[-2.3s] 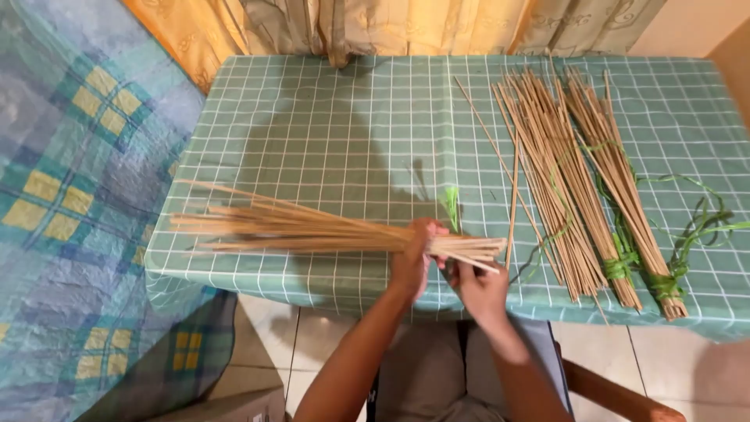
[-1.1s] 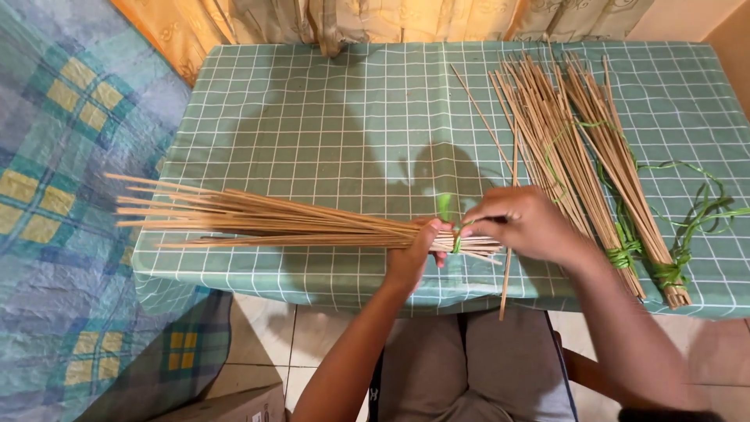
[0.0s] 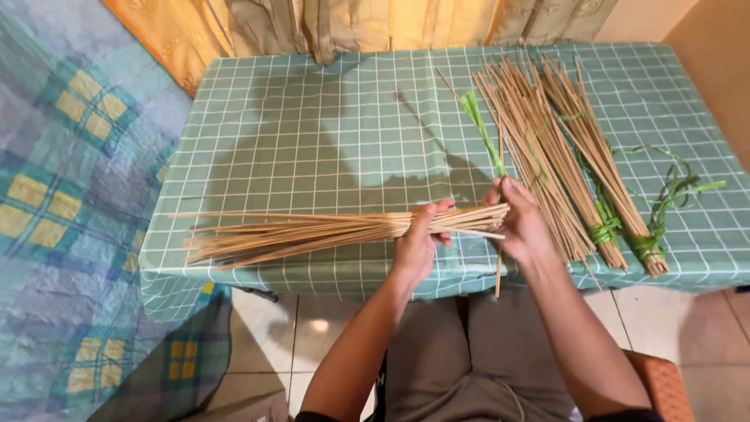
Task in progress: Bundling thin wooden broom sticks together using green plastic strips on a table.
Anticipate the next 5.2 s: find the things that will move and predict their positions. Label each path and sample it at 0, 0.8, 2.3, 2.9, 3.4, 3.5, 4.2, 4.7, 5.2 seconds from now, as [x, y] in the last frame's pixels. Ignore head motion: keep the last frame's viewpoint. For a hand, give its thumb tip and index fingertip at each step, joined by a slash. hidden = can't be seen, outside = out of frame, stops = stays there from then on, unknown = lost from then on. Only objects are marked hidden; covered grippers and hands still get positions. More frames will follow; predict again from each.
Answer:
thick bundle of broom sticks: [352, 230] [300, 233] [295, 230] [298, 229] [369, 215] [354, 199] [322, 183] [327, 208] [315, 216]
green plastic strip: [492, 152] [413, 192] [455, 221] [463, 208] [483, 231] [470, 200] [493, 235] [509, 286] [494, 273]
left hand: [431, 205]/[446, 207] [412, 186]/[420, 185] [440, 205]/[455, 205] [443, 190]/[455, 190] [459, 206]/[475, 212] [442, 178]/[459, 182] [476, 210]/[480, 216] [496, 263]/[496, 271] [478, 249]/[483, 253]
right hand: [504, 181]/[495, 181] [453, 264]/[443, 261] [482, 255]/[467, 249] [500, 235]/[482, 230] [508, 216]/[494, 201] [504, 226]/[481, 216] [517, 220]/[528, 215] [539, 231]/[531, 232] [527, 236]/[516, 239]

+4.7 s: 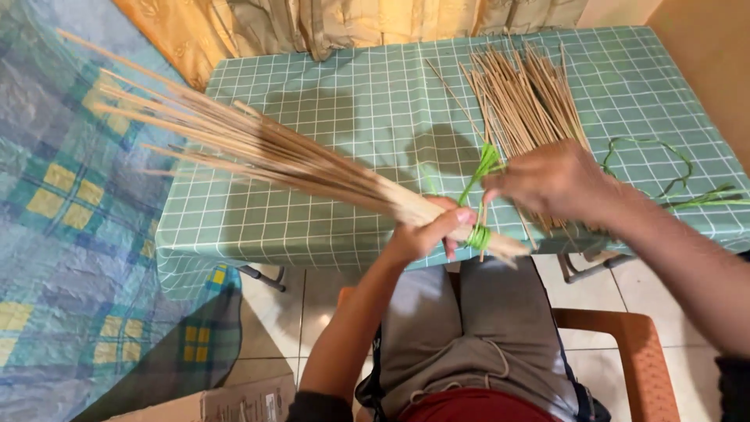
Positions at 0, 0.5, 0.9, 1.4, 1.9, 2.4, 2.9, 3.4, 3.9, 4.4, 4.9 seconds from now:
thick bundle of broom sticks: [316, 171] [306, 182] [289, 172] [324, 202] [308, 196] [313, 190] [305, 199] [305, 202] [308, 197] [306, 196] [297, 205]
green plastic strip: [478, 236] [469, 230] [438, 236] [450, 240] [444, 232] [443, 236] [444, 235] [450, 237] [442, 236] [437, 235] [450, 231]
left hand: [466, 215]/[469, 225] [452, 206]/[459, 212] [431, 211]/[431, 222] [432, 211]/[448, 212] [432, 210]/[433, 205] [434, 212]/[435, 208] [442, 220]/[440, 214] [442, 214]/[443, 218] [441, 215]/[440, 219] [438, 211]/[438, 215] [455, 227]/[447, 229]
right hand: [501, 183]/[495, 186] [496, 193]/[487, 197] [463, 227]/[458, 235] [458, 240]/[448, 230] [463, 206]/[465, 200] [450, 209]/[466, 208] [446, 220]/[445, 210] [452, 227]/[441, 221] [444, 237]/[437, 232] [439, 236]/[437, 235] [464, 223]/[462, 214]

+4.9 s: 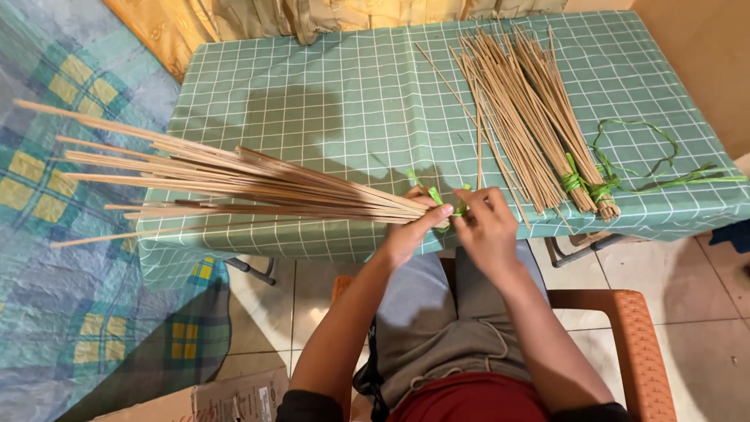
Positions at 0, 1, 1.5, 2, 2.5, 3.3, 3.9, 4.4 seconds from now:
thick bundle of broom sticks: [287, 189] [311, 166] [315, 146] [426, 101] [557, 110] [564, 117] stops
green plastic strip: [446, 211] [425, 213] [435, 227] [501, 181] [588, 170] [597, 176] stops
thin bunch of loose broom sticks: hidden hidden hidden hidden hidden hidden [439, 126] [404, 159]
left hand: [449, 208]/[442, 211] [417, 190]/[402, 181] [423, 205]/[414, 191] [432, 198]/[429, 175] [415, 192]/[418, 184] [415, 188]/[416, 190] [417, 181]/[424, 183] [422, 188]/[423, 189]
right hand: [459, 203]/[457, 195] [459, 216]/[465, 197] [466, 247]/[450, 207] [500, 212]/[505, 185] [579, 176]/[586, 154] [509, 175]/[514, 163] [490, 190]/[476, 166] [462, 211]/[450, 207]

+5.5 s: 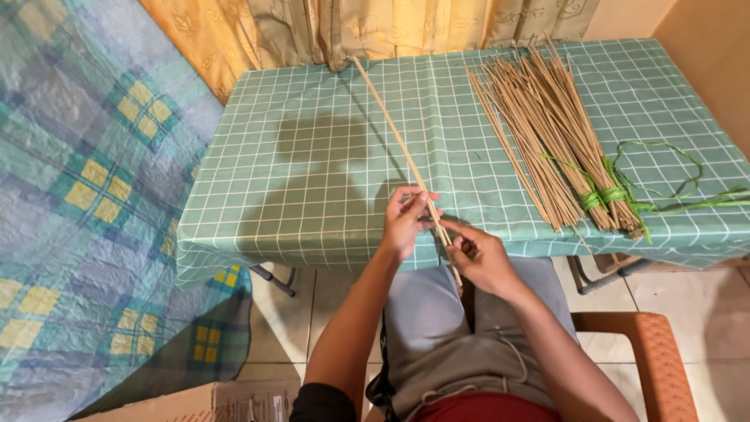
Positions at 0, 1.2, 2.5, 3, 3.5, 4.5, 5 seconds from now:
thin bunch of loose broom sticks: [410, 164] [388, 151] [347, 186] [338, 189] [326, 172] [334, 170] [336, 169]
left hand: [424, 194]/[419, 191] [399, 186]/[413, 188] [402, 181]/[402, 198] [416, 193]/[417, 223] [406, 185]/[401, 213] [413, 187]/[410, 207] [417, 186]/[415, 204]
right hand: [449, 250]/[441, 226] [550, 215]/[555, 194] [460, 237]/[454, 232] [475, 212]/[454, 215] [516, 205]/[510, 204] [566, 206]/[562, 202] [576, 194]/[574, 182]

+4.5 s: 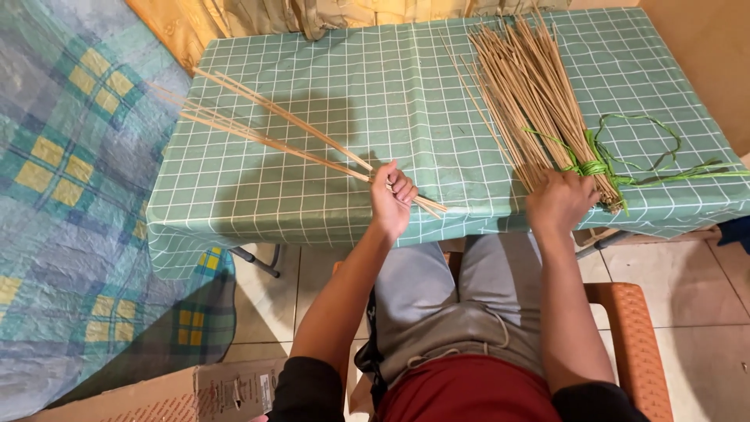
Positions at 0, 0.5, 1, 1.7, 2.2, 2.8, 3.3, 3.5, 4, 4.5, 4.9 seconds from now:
thin bunch of loose broom sticks: [311, 144] [312, 144] [317, 143] [312, 142] [315, 144] [365, 112] [335, 149] [331, 150] [325, 150] [336, 133] [339, 153]
left hand: [394, 162]/[391, 182] [398, 160]/[396, 180] [404, 164]/[404, 181] [399, 161]/[400, 179] [400, 162]/[401, 179] [428, 131]/[443, 155] [396, 157]/[417, 149] [399, 157]/[420, 147] [368, 159]/[399, 177] [396, 156]/[420, 191] [426, 161]/[435, 195]
right hand: [548, 179]/[544, 175] [558, 165]/[557, 153] [555, 171]/[561, 157] [533, 173]/[534, 159] [563, 160]/[561, 148] [466, 177]/[470, 166] [529, 165]/[539, 164] [484, 182]/[494, 170] [453, 194]/[468, 189] [460, 184]/[444, 196] [450, 192]/[465, 210]

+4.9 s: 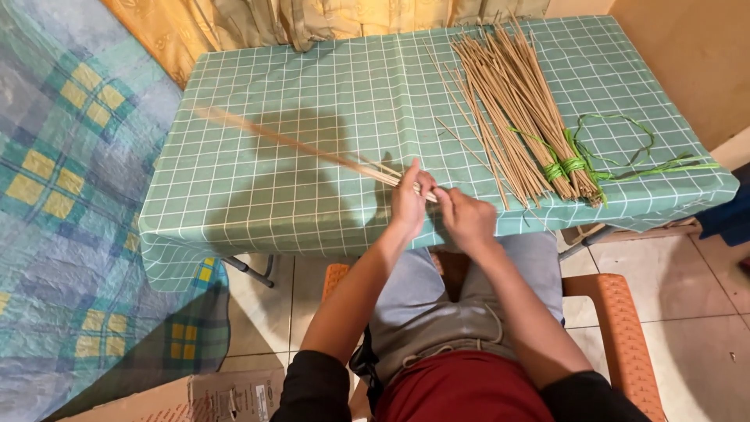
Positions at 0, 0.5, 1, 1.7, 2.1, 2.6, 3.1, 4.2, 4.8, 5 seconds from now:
thin bunch of loose broom sticks: [328, 157] [347, 176] [346, 176] [346, 183] [339, 176] [336, 179] [339, 170] [338, 185] [340, 142] [357, 127]
left hand: [412, 162]/[423, 194] [416, 169]/[426, 163] [419, 167]/[429, 158] [405, 160]/[421, 177] [399, 157]/[413, 173] [398, 158]/[411, 169] [397, 156]/[422, 166] [384, 155]/[405, 171] [389, 156]/[417, 180] [404, 154]/[417, 168]
right hand: [437, 191]/[452, 209] [527, 189]/[538, 184] [562, 163]/[559, 161] [491, 175]/[499, 165] [506, 177]/[511, 160] [529, 163]/[526, 145] [488, 186]/[465, 185] [493, 185]/[515, 146] [441, 202]/[443, 213] [438, 201]/[439, 218]

